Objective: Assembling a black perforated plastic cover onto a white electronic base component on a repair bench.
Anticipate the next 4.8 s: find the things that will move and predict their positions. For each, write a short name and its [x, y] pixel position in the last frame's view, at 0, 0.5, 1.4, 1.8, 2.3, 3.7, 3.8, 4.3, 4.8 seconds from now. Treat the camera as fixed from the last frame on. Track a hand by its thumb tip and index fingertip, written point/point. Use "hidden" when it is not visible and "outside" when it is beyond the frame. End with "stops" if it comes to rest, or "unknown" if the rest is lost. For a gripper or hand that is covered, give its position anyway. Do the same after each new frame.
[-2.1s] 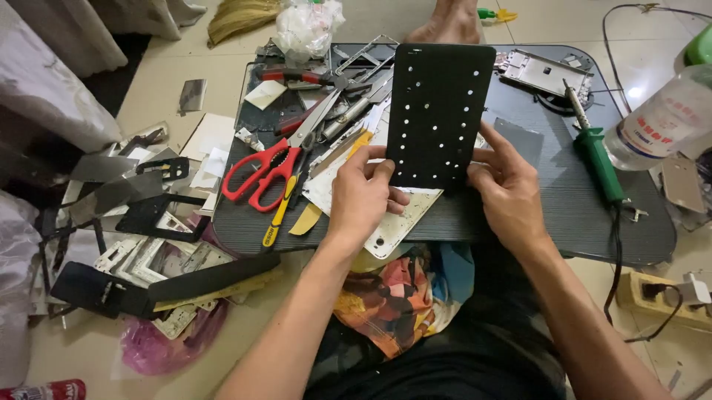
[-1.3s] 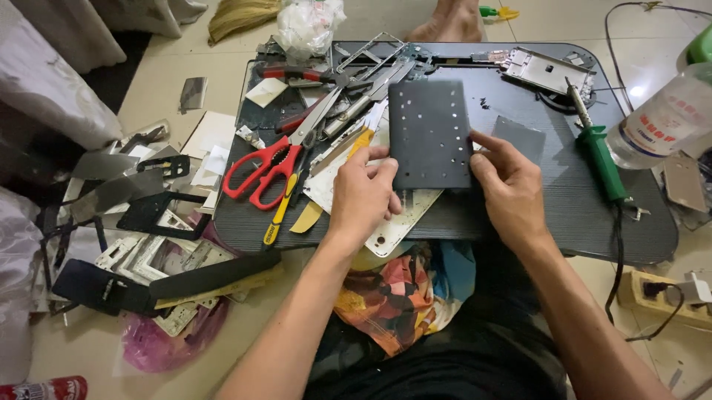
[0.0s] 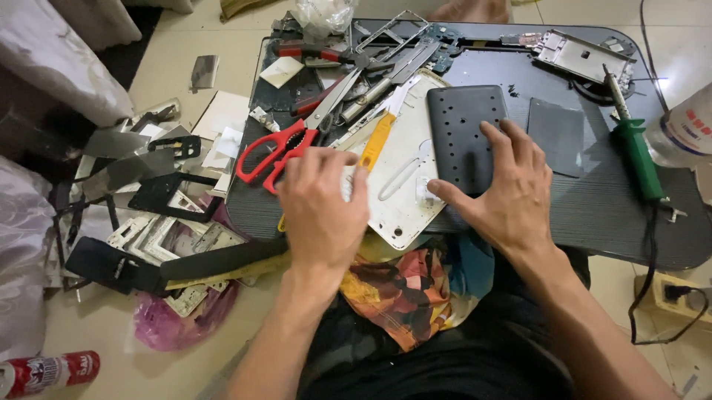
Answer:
black perforated plastic cover: [467, 139] [471, 136] [431, 156] [428, 157] [430, 157] [439, 161] [435, 161] [444, 165] [441, 152]
left hand: [362, 166]/[355, 159] [328, 209]/[331, 189] [397, 156]/[394, 150] [392, 165]/[397, 165] [378, 148]/[381, 150] [420, 155]/[419, 156] [404, 140]/[407, 143] [430, 145]/[428, 140] [389, 128]/[389, 123]
right hand: [430, 189]/[486, 123] [450, 184]/[499, 117] [425, 213]/[462, 142] [426, 212]/[461, 141] [430, 209]/[465, 140] [429, 209]/[465, 140] [430, 208]/[463, 141] [434, 209]/[466, 142] [440, 217]/[508, 148]

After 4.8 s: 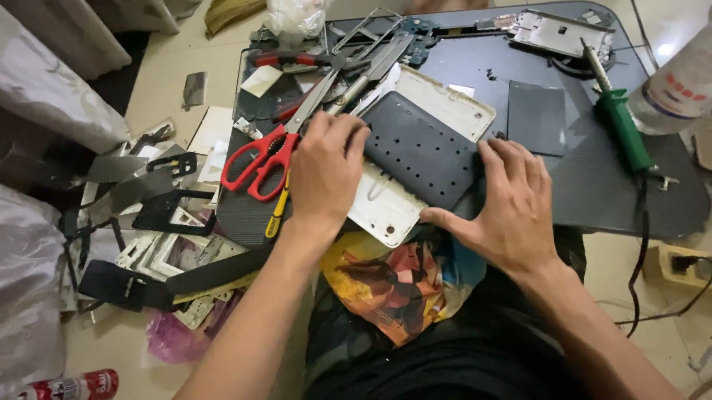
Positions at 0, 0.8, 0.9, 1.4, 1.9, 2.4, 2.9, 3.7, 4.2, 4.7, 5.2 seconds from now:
black perforated plastic cover: [418, 151] [435, 152] [424, 143] [438, 147] [444, 162] [419, 151] [434, 137] [454, 169] [435, 175] stops
small black and yellow sandpaper piece: hidden [428, 170] [455, 190] [461, 165] [421, 150] [381, 134] [341, 119] [340, 138] [392, 184] [387, 199] [391, 193]
left hand: [362, 133]/[362, 128] [408, 167]/[425, 166] [435, 190]/[445, 186] [443, 161]/[451, 160] [429, 137]/[434, 131] [453, 148]/[455, 152] [346, 116]/[346, 110] [346, 138]/[348, 132] [387, 190]/[391, 182] [372, 206]/[381, 198] [376, 198]/[383, 191]
right hand: [422, 216]/[484, 141] [429, 214]/[492, 142] [431, 212]/[495, 140] [427, 214]/[495, 136] [425, 213]/[496, 134] [426, 210]/[503, 135] [451, 190]/[511, 114] [518, 119]/[509, 108] [417, 213]/[452, 132] [424, 201]/[458, 140] [423, 200]/[458, 141]

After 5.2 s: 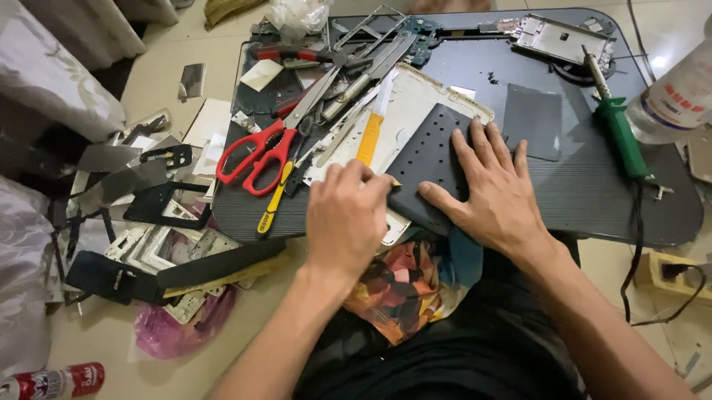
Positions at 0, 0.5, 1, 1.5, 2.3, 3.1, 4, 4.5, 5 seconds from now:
black perforated plastic cover: [435, 167] [435, 167] [436, 169] [437, 172] [442, 181] [439, 187] [441, 181] [447, 183] [453, 183]
small black and yellow sandpaper piece: [394, 182] [400, 176] [410, 187] [413, 181] [422, 162] [428, 131] [435, 123] [442, 123] hidden
left hand: [379, 186]/[386, 180] [388, 179]/[391, 178] [399, 196]/[405, 187] [402, 187]/[403, 182] [410, 171]/[416, 164] [417, 134]/[415, 137] [426, 122]/[425, 123] [422, 126]/[426, 129] [436, 119]/[434, 128]
right hand: [424, 191]/[461, 132] [427, 192]/[460, 132] [429, 193]/[458, 132] [431, 200]/[453, 135] [433, 210]/[449, 140] [429, 216]/[446, 143] [427, 209]/[466, 150] stops

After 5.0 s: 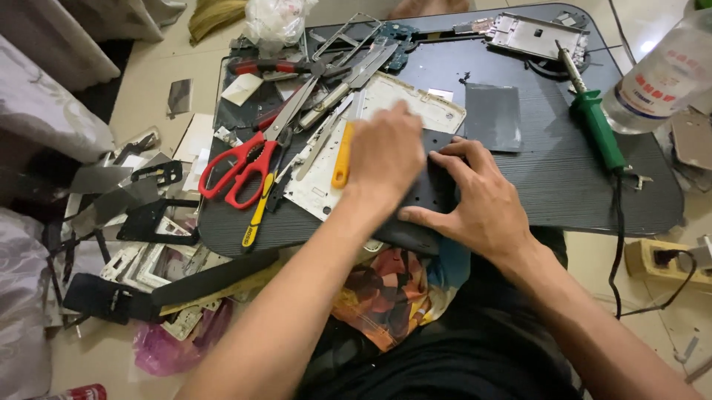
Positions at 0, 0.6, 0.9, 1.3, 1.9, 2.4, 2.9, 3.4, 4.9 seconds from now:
black perforated plastic cover: [427, 191] [429, 196] [429, 194] [419, 190] [425, 190] [416, 188] [418, 179] [492, 153] [470, 174]
small black and yellow sandpaper piece: hidden hidden hidden hidden hidden [402, 126] [385, 147] [383, 179] [399, 165]
left hand: [408, 129]/[408, 138] [429, 133]/[432, 134] [429, 133]/[431, 135] [396, 131]/[400, 133] [402, 135]/[405, 138] [392, 127]/[393, 128] [377, 155]/[383, 156] [377, 185]/[376, 185] [396, 171]/[396, 171]
right hand: [404, 216]/[437, 156] [405, 213]/[434, 160] [404, 214]/[438, 159] [402, 216]/[439, 158] [403, 214]/[438, 158] [409, 210]/[437, 157] [416, 179]/[464, 143] [542, 133]/[535, 120] [425, 153]/[430, 129]

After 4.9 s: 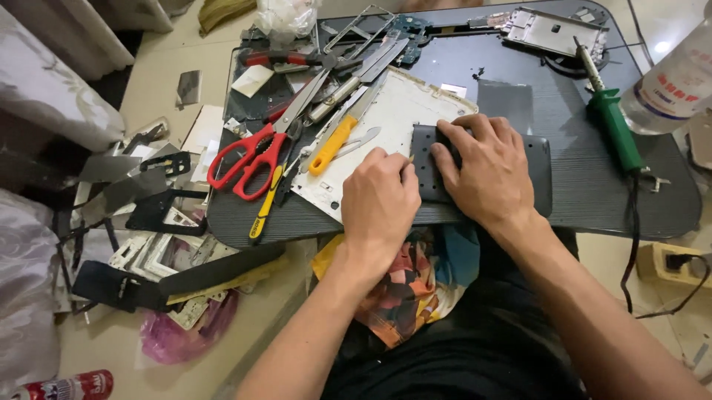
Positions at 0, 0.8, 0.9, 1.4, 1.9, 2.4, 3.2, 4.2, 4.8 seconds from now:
left hand: [407, 166]/[406, 166] [406, 146]/[408, 151] [405, 167]/[408, 171] [407, 158]/[408, 162] [402, 126]/[405, 132] [401, 125]/[405, 129] [407, 130]/[408, 134] [400, 172]/[403, 171] [366, 162]/[369, 163]

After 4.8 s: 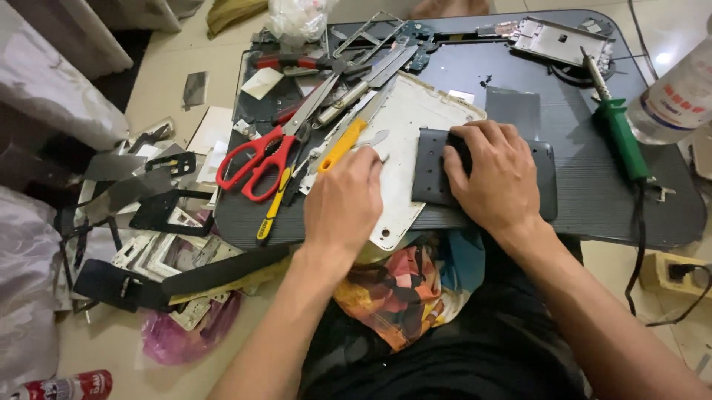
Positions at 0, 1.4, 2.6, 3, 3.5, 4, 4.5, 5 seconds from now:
black perforated plastic cover: [484, 173] [479, 179] [480, 174] [468, 172] [473, 177] [461, 170] [452, 167] [456, 168]
small black and yellow sandpaper piece: hidden hidden [411, 170] [409, 171] [411, 167] [406, 163] [459, 193] [422, 167]
left hand: [375, 165]/[378, 166] [400, 179]/[402, 184] [411, 179]/[409, 175] [407, 183]/[407, 177] [406, 181]/[405, 173] [392, 172]/[396, 164] [446, 209]/[452, 195] [403, 175]/[410, 168]
right hand: [447, 149]/[455, 132] [441, 156]/[446, 142] [445, 148]/[450, 135] [473, 228]/[516, 133] [479, 226]/[521, 156] [463, 220]/[509, 156] [460, 218]/[503, 152] [456, 217]/[503, 155]

